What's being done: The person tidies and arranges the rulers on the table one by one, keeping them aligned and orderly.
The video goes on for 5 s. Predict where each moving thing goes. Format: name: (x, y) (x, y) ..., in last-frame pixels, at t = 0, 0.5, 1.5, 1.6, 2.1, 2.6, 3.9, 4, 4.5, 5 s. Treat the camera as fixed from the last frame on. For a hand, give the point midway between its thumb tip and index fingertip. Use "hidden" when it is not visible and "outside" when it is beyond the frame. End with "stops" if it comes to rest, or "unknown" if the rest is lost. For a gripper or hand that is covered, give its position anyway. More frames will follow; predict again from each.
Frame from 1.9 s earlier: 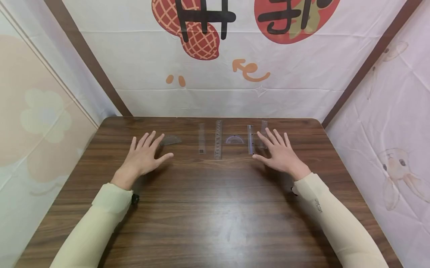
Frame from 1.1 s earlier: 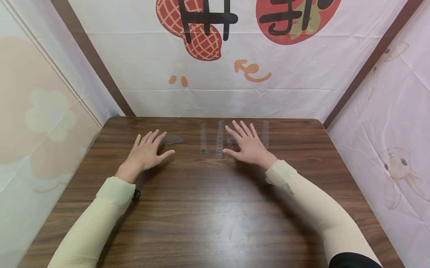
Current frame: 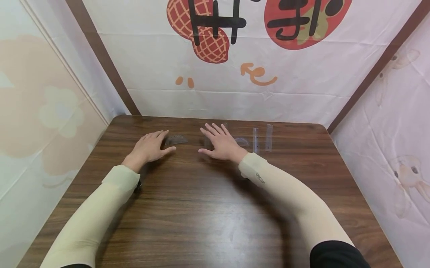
right hand: (191, 139) (180, 140) (174, 142) (174, 141) (174, 141) (176, 142) (174, 143) (174, 143) (174, 144) (177, 145)

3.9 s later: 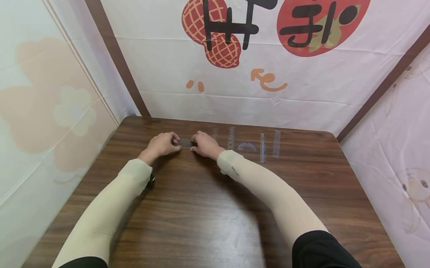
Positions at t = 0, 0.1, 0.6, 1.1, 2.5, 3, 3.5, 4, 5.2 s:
clear gray protractor: (185, 143) (185, 144) (186, 145) (188, 147) (198, 167) (200, 178) (199, 186) (196, 190) (193, 194)
left hand: (171, 143) (171, 144) (173, 145) (175, 147) (183, 167) (185, 176) (184, 186) (181, 190) (177, 192)
right hand: (182, 145) (182, 145) (183, 146) (185, 147) (198, 169) (199, 180) (199, 189) (196, 193) (192, 195)

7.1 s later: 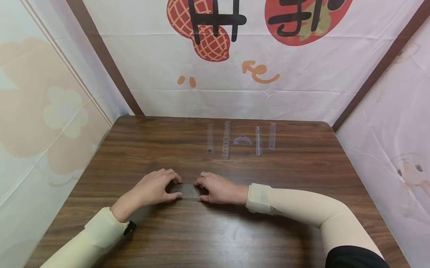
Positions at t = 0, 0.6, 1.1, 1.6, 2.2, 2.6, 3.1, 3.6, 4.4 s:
left hand: (172, 189) (180, 178) (194, 165) (207, 155) (221, 146) (224, 141) (229, 140) stops
right hand: (188, 192) (192, 187) (205, 174) (221, 161) (235, 149) (239, 142) stops

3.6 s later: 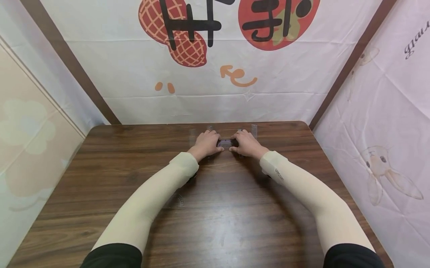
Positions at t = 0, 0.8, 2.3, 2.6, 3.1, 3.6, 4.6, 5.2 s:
clear purple protractor: (225, 144) (225, 143) (225, 145) (223, 147) (221, 149) (217, 156) (210, 172) (207, 181)
left hand: (213, 144) (213, 144) (211, 144) (211, 146) (209, 149) (205, 156) (197, 173) (194, 181)
right hand: (221, 144) (221, 144) (219, 146) (219, 149) (218, 152) (216, 158) (210, 175) (207, 183)

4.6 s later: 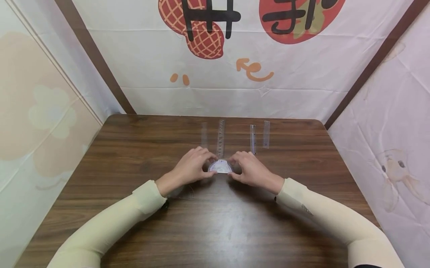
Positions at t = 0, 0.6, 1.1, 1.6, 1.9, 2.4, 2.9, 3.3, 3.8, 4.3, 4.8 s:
clear purple protractor: (220, 166) (217, 175) (213, 183) (211, 190) stops
left hand: (207, 166) (204, 175) (199, 183) (195, 189) (195, 191) (195, 191) (196, 191) (195, 191) (195, 191) (195, 192) (197, 187)
right hand: (220, 169) (217, 177) (212, 185) (209, 192) stops

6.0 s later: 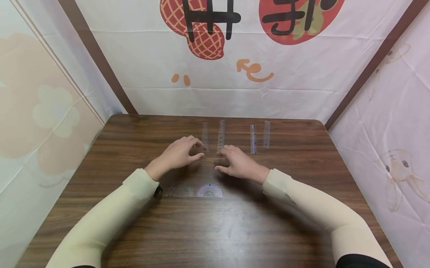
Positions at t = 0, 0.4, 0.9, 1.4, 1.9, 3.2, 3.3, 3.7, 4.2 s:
left hand: (194, 152) (194, 143) (193, 134) (194, 127) (195, 124) (194, 127) (193, 126) (190, 125) (189, 126)
right hand: (208, 162) (206, 156) (202, 152) (200, 147) stops

